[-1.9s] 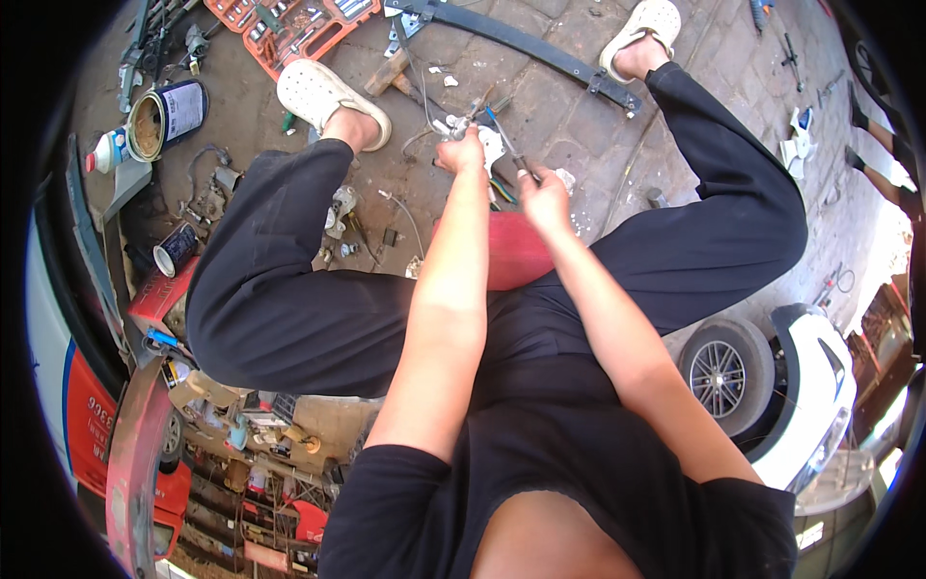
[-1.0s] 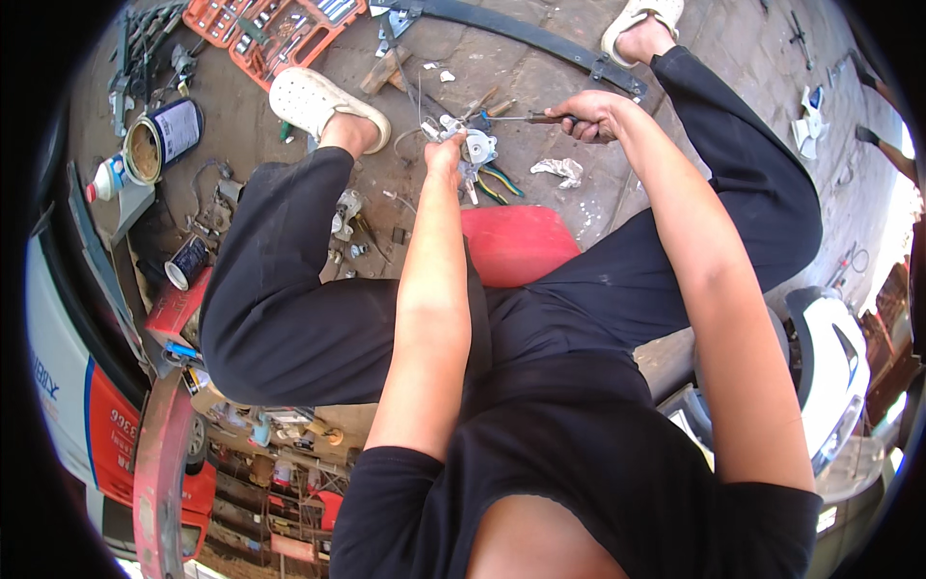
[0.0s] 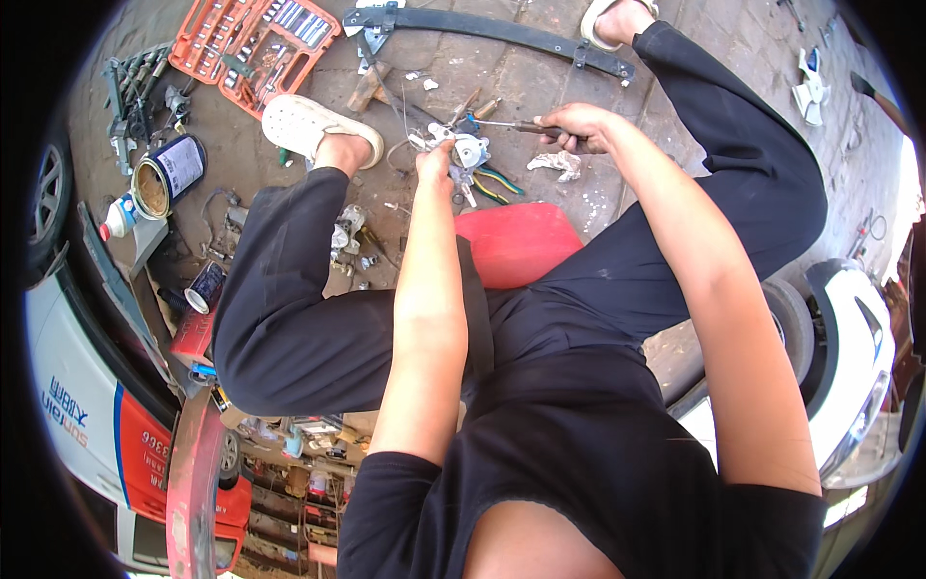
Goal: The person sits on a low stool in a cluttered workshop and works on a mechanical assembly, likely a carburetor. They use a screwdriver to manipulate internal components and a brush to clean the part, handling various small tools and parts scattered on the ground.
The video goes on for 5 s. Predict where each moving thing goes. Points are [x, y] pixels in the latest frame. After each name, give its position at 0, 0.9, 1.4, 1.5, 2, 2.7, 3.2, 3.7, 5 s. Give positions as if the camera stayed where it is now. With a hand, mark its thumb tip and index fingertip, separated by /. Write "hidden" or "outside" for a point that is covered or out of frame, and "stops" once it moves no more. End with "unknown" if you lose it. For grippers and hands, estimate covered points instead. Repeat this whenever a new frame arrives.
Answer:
black-handled screwdriver: [527, 127] [493, 142] [500, 148] [506, 152] [504, 147] [497, 138] [513, 131] [521, 128] [501, 156]
left hand: [453, 139]/[448, 139] [443, 148]/[442, 146] [459, 138]/[454, 143] [461, 143]/[453, 144] [475, 151]/[460, 147] [459, 125]/[457, 133] [459, 129]/[451, 137] [458, 141]/[446, 137] [452, 136]/[442, 131]
right hand: [536, 120]/[537, 132] [504, 164]/[503, 150] [510, 160]/[511, 149] [515, 162]/[516, 151] [519, 152]/[518, 153] [505, 159]/[504, 142] [516, 135]/[523, 142] [527, 131]/[521, 125] [508, 162]/[511, 150]

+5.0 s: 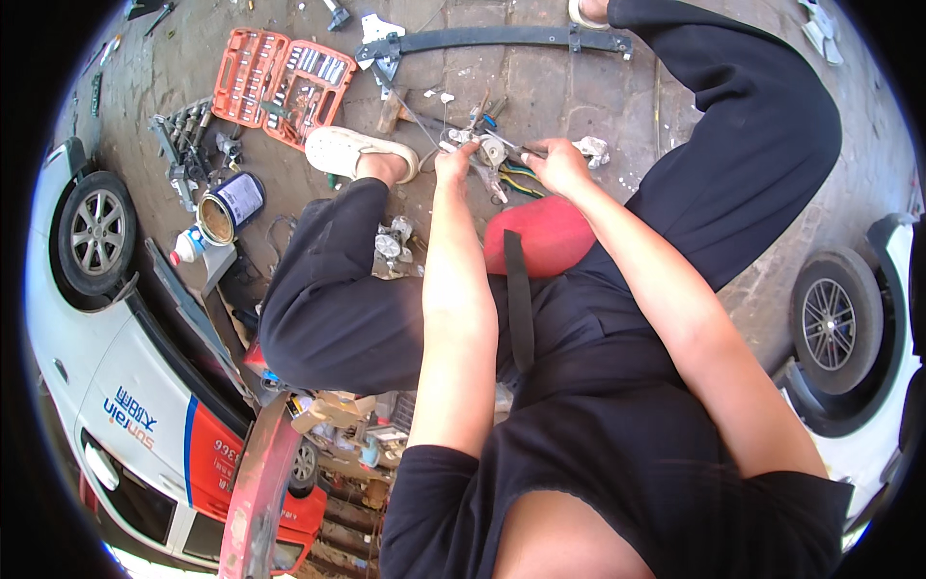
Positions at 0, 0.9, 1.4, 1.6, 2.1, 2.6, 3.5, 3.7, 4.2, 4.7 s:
black-handled screwdriver: [522, 151] [543, 126] [576, 120] [572, 137] [572, 100] [586, 117] [545, 108] [527, 130] [535, 121] [516, 133]
metal motor gearbox assembly with cables: [482, 149] [516, 141] [532, 149] [547, 151] [541, 150] [547, 151] [496, 160] stops
copper-wound motor armature: [495, 109] [512, 110] [521, 108] [523, 115] [497, 131] [504, 129] hidden hidden hidden hidden
left hand: [478, 141]/[470, 139] [543, 152]/[511, 138] [536, 150]/[521, 163] [549, 153]/[523, 171] [543, 154]/[524, 178] [547, 133]/[560, 134] [503, 153]/[511, 155] [487, 154]/[499, 157] [482, 141]/[497, 146] [492, 148]/[504, 148]
right hand: [529, 155]/[531, 144] [551, 131]/[553, 125] [577, 127]/[572, 115] [572, 140]/[573, 128] [572, 107]/[574, 94] [589, 126]/[588, 121] [550, 114]/[555, 107] [531, 135]/[528, 122] [534, 131]/[538, 124] [521, 135]/[535, 126]

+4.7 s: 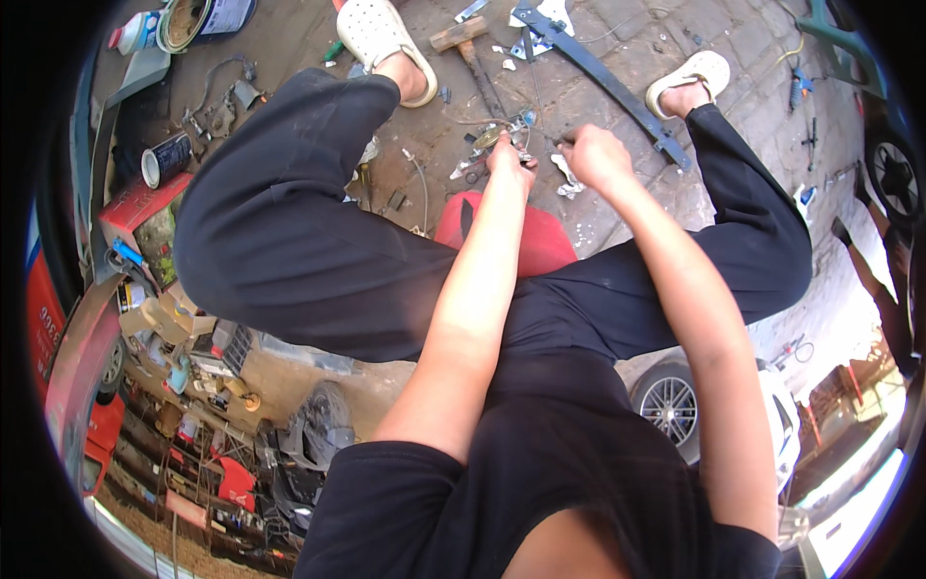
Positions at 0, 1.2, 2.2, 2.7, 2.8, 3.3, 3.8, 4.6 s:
black-handled screwdriver: [558, 140] [542, 158] [543, 168] [536, 162] [524, 151] [562, 160] [545, 131] [547, 152]
metal motor gearbox assembly with cables: [495, 139] [496, 131] [491, 131] [477, 114] [474, 116] [465, 130] [468, 135] [475, 132]
left hand: [502, 131]/[512, 138] [511, 120]/[521, 128] [506, 123]/[515, 130] [493, 121]/[502, 126] [492, 124]/[502, 130] [480, 144]/[484, 145] [489, 153]/[492, 150] [501, 148]/[492, 138]
right hand: [565, 147]/[576, 148] [549, 165]/[558, 169] [539, 172]/[549, 156] [531, 161]/[536, 145] [528, 153]/[527, 146] [557, 168]/[559, 154] [548, 135]/[546, 132] [542, 162]/[538, 153]

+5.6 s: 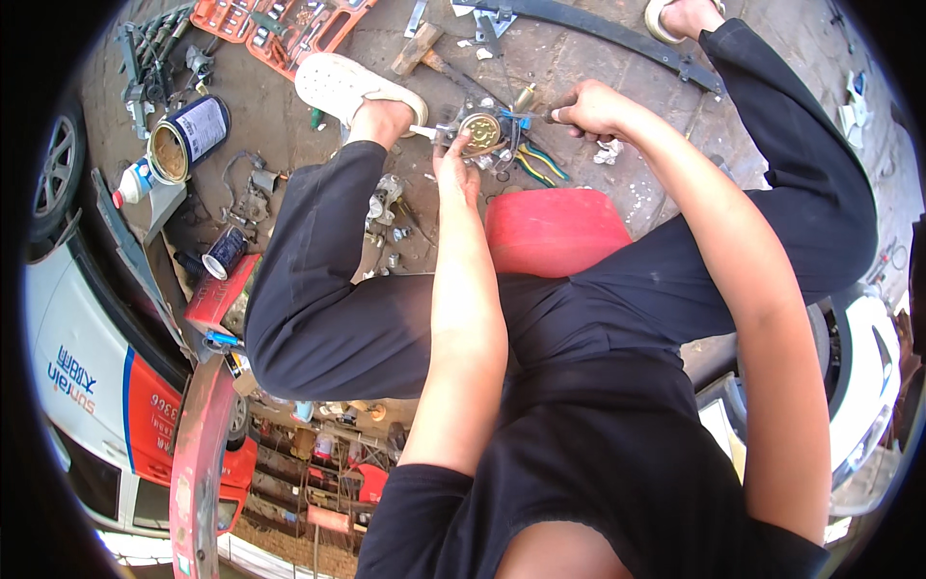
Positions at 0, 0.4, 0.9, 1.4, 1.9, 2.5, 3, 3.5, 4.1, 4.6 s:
black-handled screwdriver: [547, 114] [550, 115] [553, 133] [559, 150] [575, 139] [561, 142] [557, 124] [545, 136] [572, 110] [609, 91]
metal motor gearbox assembly with cables: [477, 133] [481, 133] [490, 135] [505, 135] [475, 122] [472, 129] [477, 130] [480, 125] [473, 118] [430, 94]
copper-wound motor armature: [524, 100] [510, 97] [514, 100] [519, 100] [507, 87] [501, 86] [508, 92] [517, 83] [552, 70] [558, 85]
left hand: [467, 132]/[452, 123] [471, 128]/[456, 119] [487, 129]/[465, 118] [507, 132]/[480, 120] [468, 115]/[447, 109] [476, 137]/[446, 156] [466, 125]/[465, 126] [475, 122]/[471, 127] [477, 119]/[461, 113] [429, 95]/[427, 97]
right hand: [555, 116]/[553, 116] [555, 112]/[562, 126] [557, 148]/[558, 148] [564, 160]/[565, 152] [565, 143]/[569, 147] [565, 156]/[573, 159] [554, 127]/[570, 139] [542, 156]/[548, 158] [572, 127]/[576, 123] [600, 108]/[603, 113]

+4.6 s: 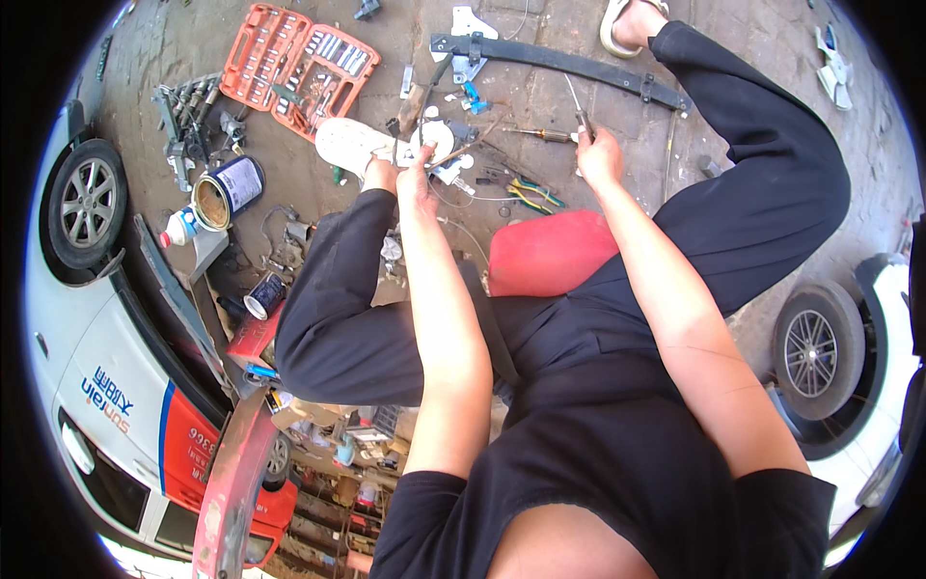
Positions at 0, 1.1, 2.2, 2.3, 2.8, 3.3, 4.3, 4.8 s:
metal motor gearbox assembly with cables: [433, 143] [442, 64] [431, 113] [432, 114] [442, 140] [444, 132] [451, 54] hidden
long curved black metal rail: [561, 61] [545, 42] [545, 59] [542, 60] [541, 59] [537, 61] [495, 72] outside
left hand: [431, 144]/[432, 146] [441, 67]/[432, 58] [418, 99]/[458, 87] [420, 100]/[459, 89] [420, 129]/[459, 112] [421, 127]/[459, 97] [436, 57]/[426, 46] unknown
right hand: [581, 134]/[587, 139] [588, 92]/[607, 80] [581, 100]/[603, 88] [579, 99]/[601, 90] [572, 94]/[594, 86] [568, 97]/[591, 90] [503, 108]/[535, 99] outside

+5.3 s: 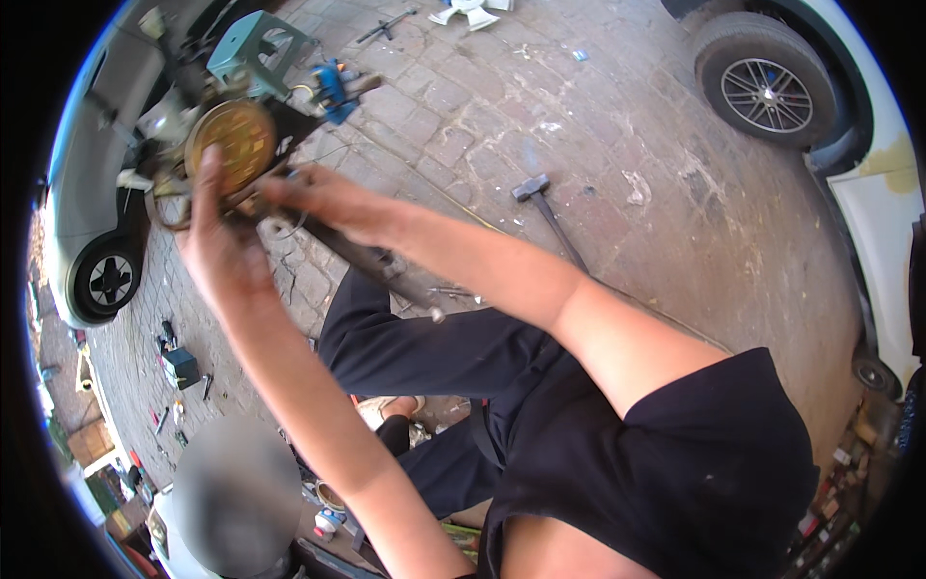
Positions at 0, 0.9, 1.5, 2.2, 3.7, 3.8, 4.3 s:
metal motor gearbox assembly with cables: [231, 146] [639, 192] [637, 208] stops
long curved black metal rail: [321, 229] [661, 222] [628, 225] stops
copper-wound motor armature: [412, 299] [412, 299] [412, 299] [412, 299] [273, 312] [270, 310] [276, 304]
left hand: [221, 155]/[216, 149] [455, 195]/[453, 181] [257, 456]/[252, 434] [261, 474]/[259, 459] [234, 380]/[234, 364] [231, 378]/[229, 358] [234, 367]/[231, 361]
right hand: [266, 191]/[263, 189] [651, 216]/[668, 223] [651, 160]/[663, 162] [246, 222]/[245, 217] [233, 362]/[239, 368] [232, 362]/[239, 368] [239, 360]/[252, 358]

